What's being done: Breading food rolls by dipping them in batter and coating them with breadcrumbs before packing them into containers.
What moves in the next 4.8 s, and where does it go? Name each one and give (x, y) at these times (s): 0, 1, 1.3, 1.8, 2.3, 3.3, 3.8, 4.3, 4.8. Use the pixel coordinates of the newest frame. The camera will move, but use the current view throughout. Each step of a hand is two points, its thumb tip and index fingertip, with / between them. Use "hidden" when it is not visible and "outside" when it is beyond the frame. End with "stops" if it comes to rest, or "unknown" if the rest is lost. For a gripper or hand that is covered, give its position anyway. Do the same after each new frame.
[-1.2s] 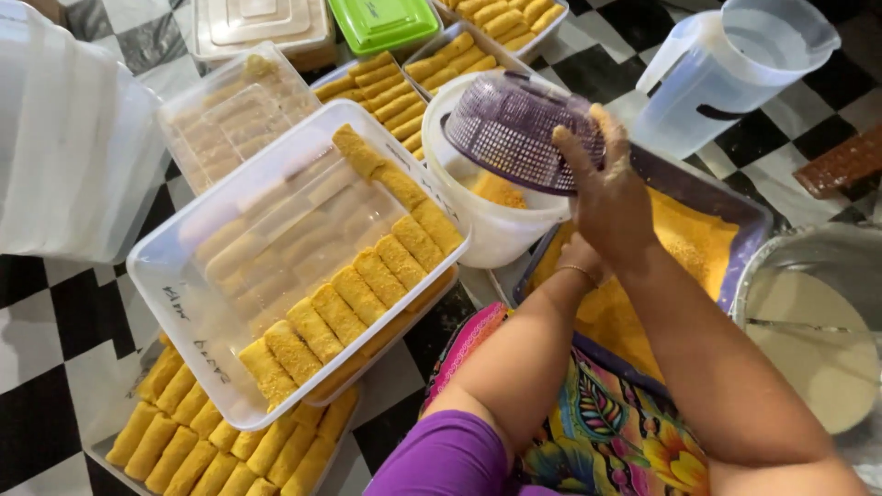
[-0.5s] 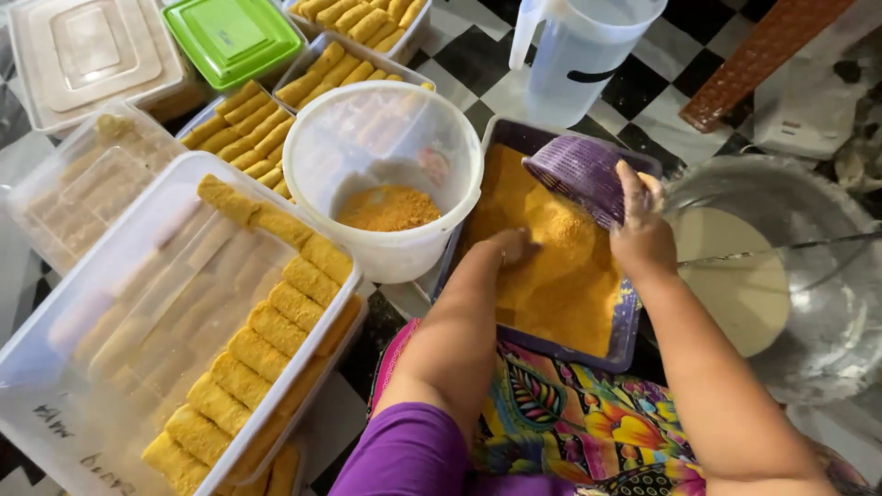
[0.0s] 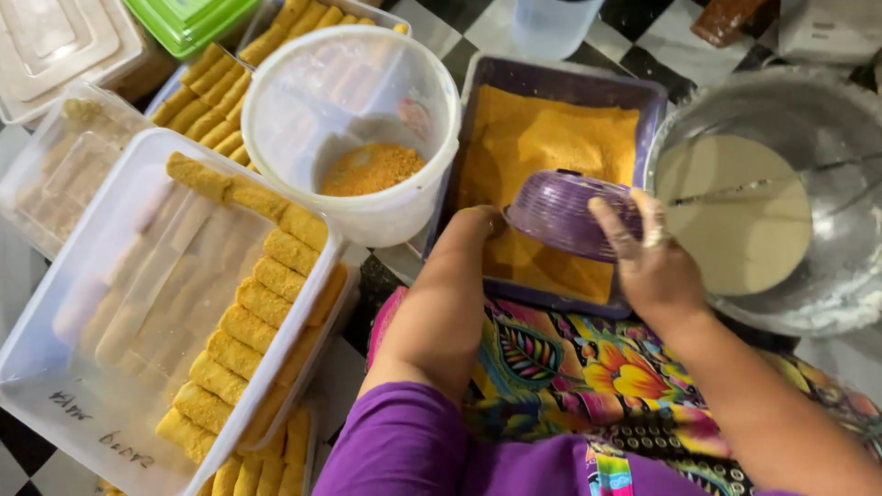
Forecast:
purple plastic sieve basket: (576, 216) (557, 236) (541, 232) (529, 220) (533, 214) (560, 183) (553, 191) (549, 183) (557, 178)
left hand: (504, 187)/(483, 169) (501, 218)/(495, 229) (498, 212)/(497, 221) (531, 221)/(512, 236) (528, 218)/(526, 218) (487, 150)/(470, 171) (485, 147)/(472, 159) (490, 147)/(466, 161) (494, 145)/(477, 163)
right hand: (633, 247)/(594, 204) (607, 266)/(587, 205) (580, 259)/(575, 200) (564, 248)/(572, 227) (569, 242)/(570, 224) (611, 207)/(612, 194) (602, 211)/(600, 200) (599, 213)/(600, 197) (602, 211)/(600, 208)

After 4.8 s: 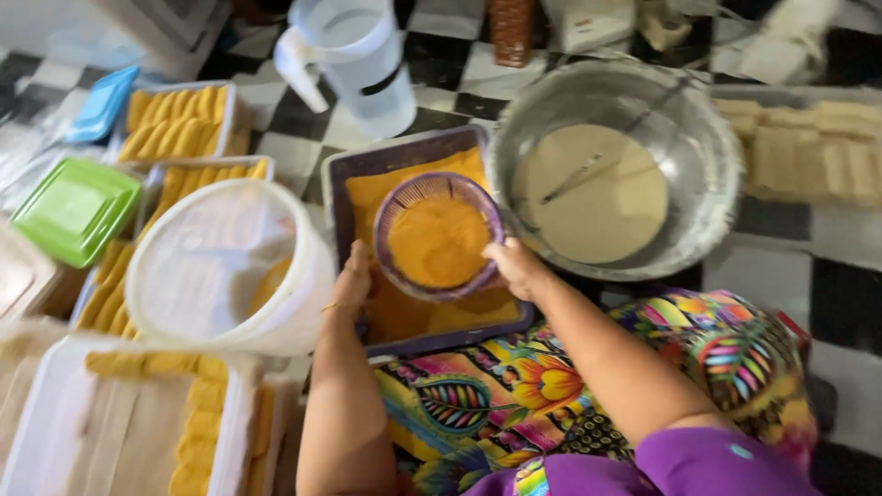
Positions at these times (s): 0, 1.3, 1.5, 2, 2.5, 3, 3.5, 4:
purple plastic sieve basket: (438, 234) (451, 226) (456, 223) (450, 244) (452, 235) (453, 223) (450, 245) (454, 218)
right hand: (486, 247)/(487, 243) (495, 243)/(497, 239) (498, 243)/(499, 234) (498, 243)/(498, 237) (491, 241)/(493, 233) (495, 237)/(495, 227) (496, 238)/(494, 232) (493, 232)/(491, 225)

